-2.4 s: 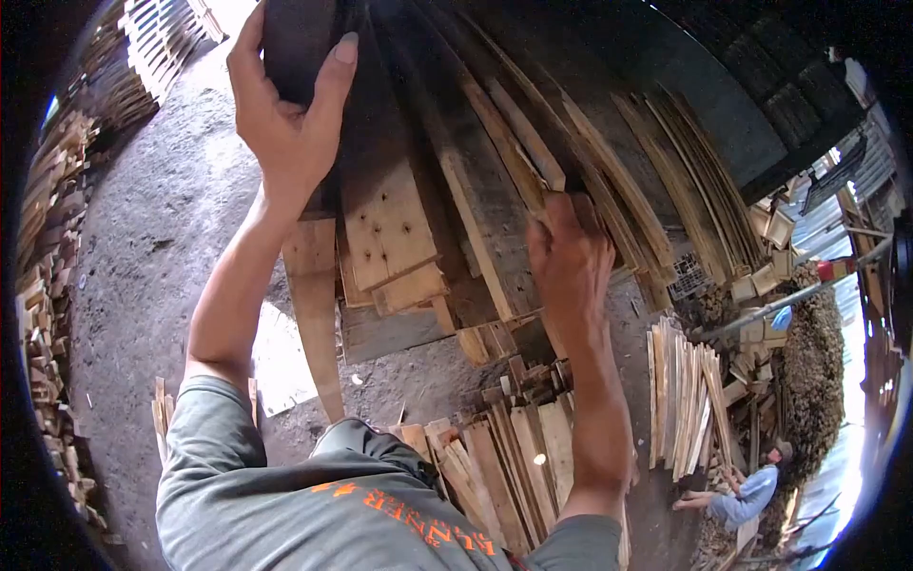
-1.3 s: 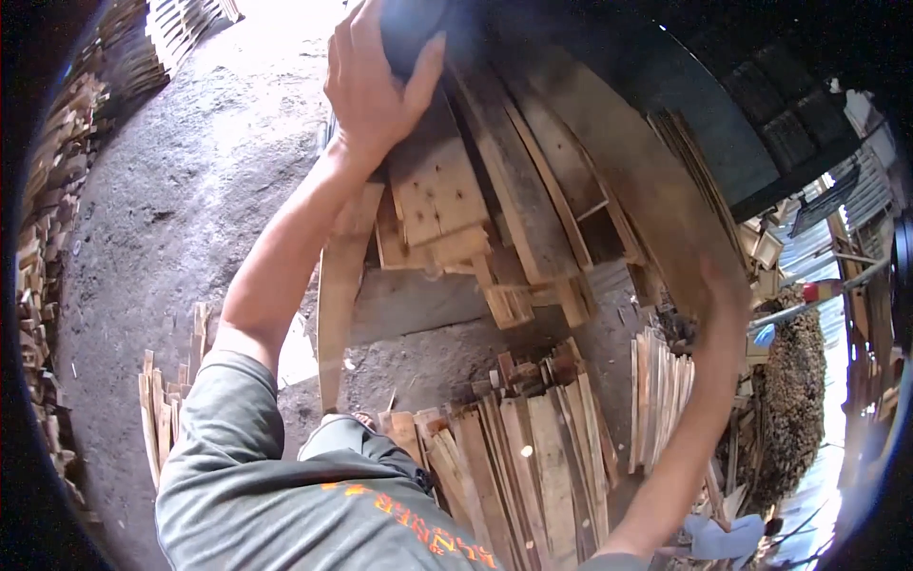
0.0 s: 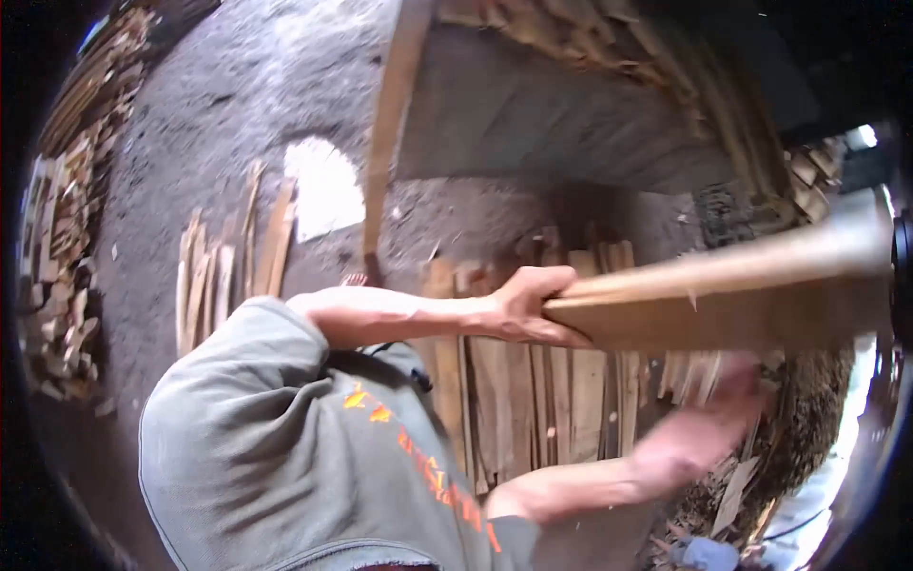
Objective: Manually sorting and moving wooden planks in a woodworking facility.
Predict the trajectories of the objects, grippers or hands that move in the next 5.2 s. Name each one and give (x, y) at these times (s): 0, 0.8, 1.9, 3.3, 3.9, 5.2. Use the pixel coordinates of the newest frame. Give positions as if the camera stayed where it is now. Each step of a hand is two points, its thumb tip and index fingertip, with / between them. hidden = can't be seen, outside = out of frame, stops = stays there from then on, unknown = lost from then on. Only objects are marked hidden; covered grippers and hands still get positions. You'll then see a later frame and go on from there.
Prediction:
short grey-brown wooden plank: (699, 317) (464, 187) (419, 87) (431, 133) (459, 322) (449, 325)
long pale yellow wooden plank: (699, 274) (437, 135) (422, 53) (430, 90) (461, 147) (270, 175)
left hand: (577, 345)/(568, 305) (303, 215)/(298, 213) (350, 77)/(356, 61) (411, 51)/outside (464, 199)/(488, 112) (278, 173)/(250, 100)
right hand: (678, 464)/(736, 408) (410, 162)/(425, 158) (395, 77)/(416, 82) (394, 125)/(409, 127) (448, 316)/(469, 313) (451, 364)/(465, 350)

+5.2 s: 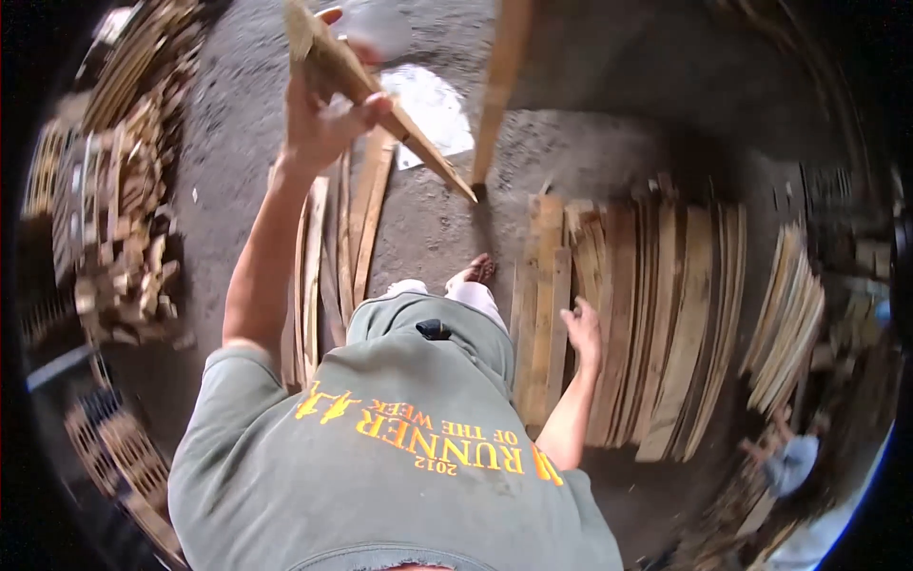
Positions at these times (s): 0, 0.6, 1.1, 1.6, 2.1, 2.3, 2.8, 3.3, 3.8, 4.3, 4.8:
long pale yellow wooden plank: (378, 103) (152, 339) (281, 245) (281, 245) (281, 245) (281, 245) hidden hidden hidden hidden hidden
left hand: (390, 101)/(341, 18) (129, 391)/(109, 382) (359, 431)/(377, 422) (253, 195)/(257, 192) (468, 53)/(457, 42) outside unknown
right hand: (563, 312)/(577, 298) (425, 268)/(428, 244) (434, 292)/(441, 291) (469, 258)/(477, 250) (644, 110)/(651, 104) (660, 84)/(668, 74) unknown

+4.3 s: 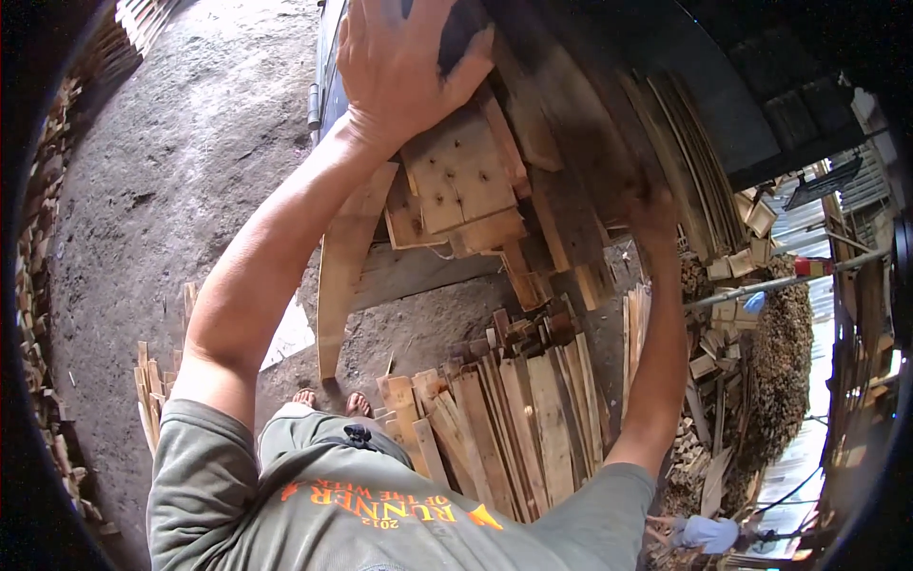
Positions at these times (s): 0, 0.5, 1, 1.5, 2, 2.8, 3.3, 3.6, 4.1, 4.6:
long tan wooden plank: (342, 264) (342, 264) (342, 264) (342, 264) (342, 264) (342, 264) (342, 264) (362, 261) (362, 294) (349, 266)
short pale pinkish wooden plank: (592, 128) (605, 139) (651, 395) (568, 461) outside (433, 457) (386, 391) (375, 344) (380, 333) (394, 346)
long reddish-brown wooden plank: hidden (594, 125) (634, 308) (637, 419) (620, 543) (569, 460) (488, 364) (457, 282) (457, 278) (471, 302)
left hand: (474, 29)/outside (490, 43)/outside (524, 279)/(517, 246) (609, 413)/(605, 402) (498, 565)/(504, 538) (300, 418)/(295, 400) (323, 295)/(316, 264) (351, 275)/(358, 255) (341, 317)/(345, 304) (361, 365)/(352, 291)
right hand: (622, 190)/(637, 169) (640, 228)/(650, 214) outside outside outside/(686, 569) (399, 454)/(409, 446) (368, 398)/(379, 393) (355, 355)/(381, 349) (351, 350)/(382, 346) (365, 367)/(394, 362)

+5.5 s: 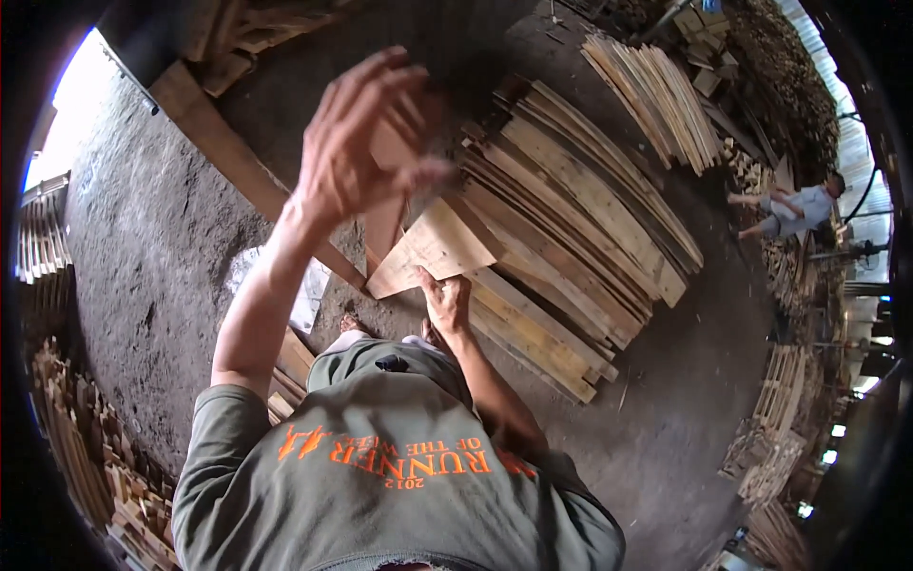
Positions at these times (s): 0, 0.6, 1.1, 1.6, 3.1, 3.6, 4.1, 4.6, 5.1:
short pale pinkish wooden plank: (432, 250) (660, 286) (467, 284) stops
long reddish-brown wooden plank: (388, 193) (382, 202) (286, 313) (249, 473) (352, 493) (352, 493) hidden hidden hidden
left hand: (446, 161)/(421, 67) (414, 165)/(379, 100) (279, 317)/(181, 292) (208, 554)/outside (388, 442)/(392, 444) (317, 323)/(311, 324) (149, 52)/(120, 69) unknown
right hand: (422, 275)/(426, 275) (648, 308)/(647, 291) (501, 275)/(501, 253) (464, 371)/(460, 356) (477, 338)/(478, 332) (487, 308)/(488, 306) (307, 18)/(317, 2) outside (226, 4)/outside

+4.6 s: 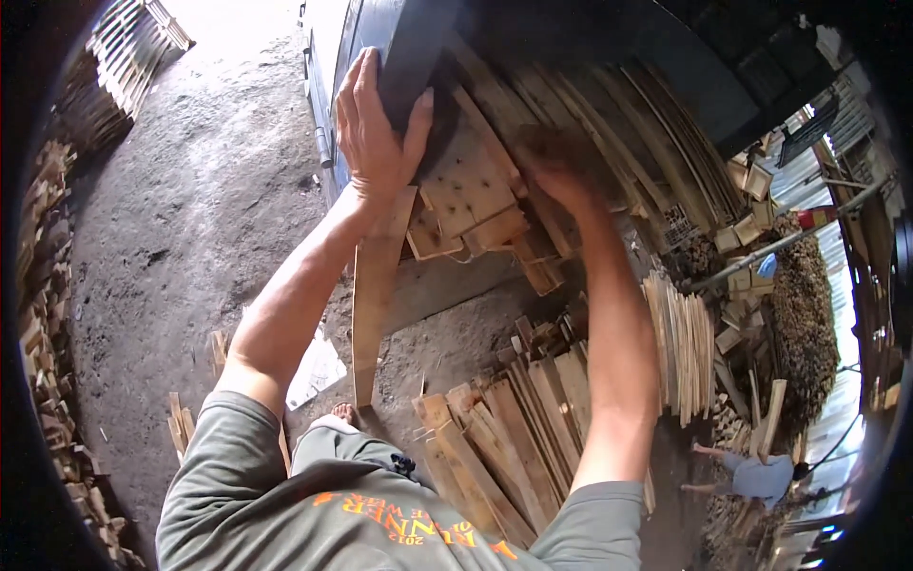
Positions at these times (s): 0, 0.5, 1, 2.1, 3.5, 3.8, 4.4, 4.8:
reddish planks with nail holes: (514, 121) (500, 136) (610, 217) (565, 471) (484, 502) (410, 434) (380, 305) (397, 342)
left hand: (427, 97)/(372, 54) (435, 102)/(379, 53) (430, 98)/(374, 54) (597, 412)/(583, 394) (411, 467)/(430, 441) (366, 380)/(371, 354) (308, 429)/(308, 419) (296, 442)/(296, 435)
right hand: (513, 145)/(518, 137) (493, 171)/(519, 163) (688, 349)/(709, 315) (539, 546)/(546, 538) (483, 508)/(532, 476) (417, 423)/(435, 407) (375, 303)/(392, 305) (388, 352)/(406, 349)

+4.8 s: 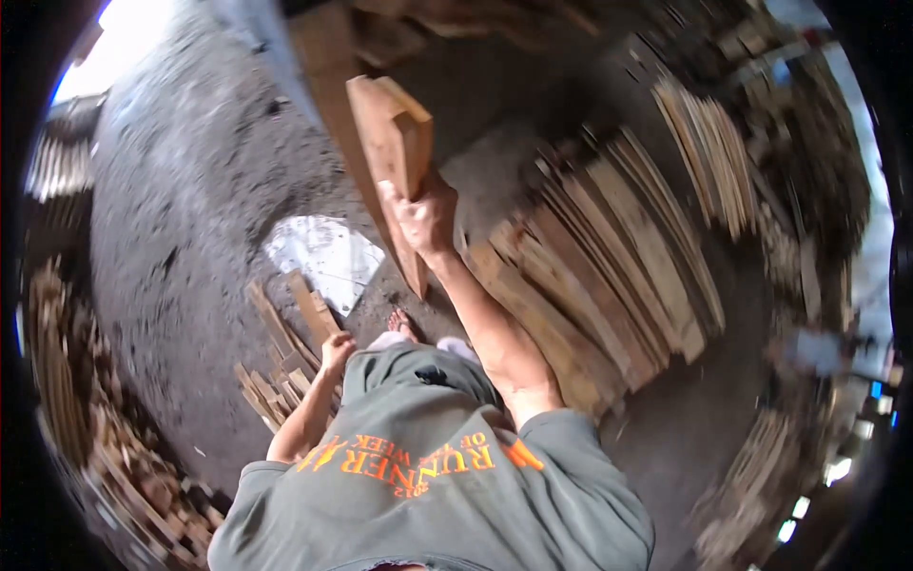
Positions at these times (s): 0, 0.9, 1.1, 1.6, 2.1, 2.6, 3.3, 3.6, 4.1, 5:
reddish planks with nail holes: (397, 171) (698, 325) (570, 317) stops
wide pale plank with nail holes: outside outside outside outside outside outside outside outside outside (615, 219)
left hand: (352, 341)/(350, 335) (389, 326)/(384, 321) (355, 357)/(352, 354) (316, 341)/(316, 343) (367, 289)/(367, 282) (344, 187)/(335, 164) (357, 1)/(381, 36) (379, 2)/(402, 41) (398, 72)/(417, 109) (485, 78)/(525, 75)
right hand: (387, 181)/(406, 172) (677, 334)/(685, 331) (598, 278)/(608, 255) (570, 359)/(578, 346) (528, 379)/(536, 366) (531, 309)/(535, 299) outside outside outside (700, 428)/(702, 410)

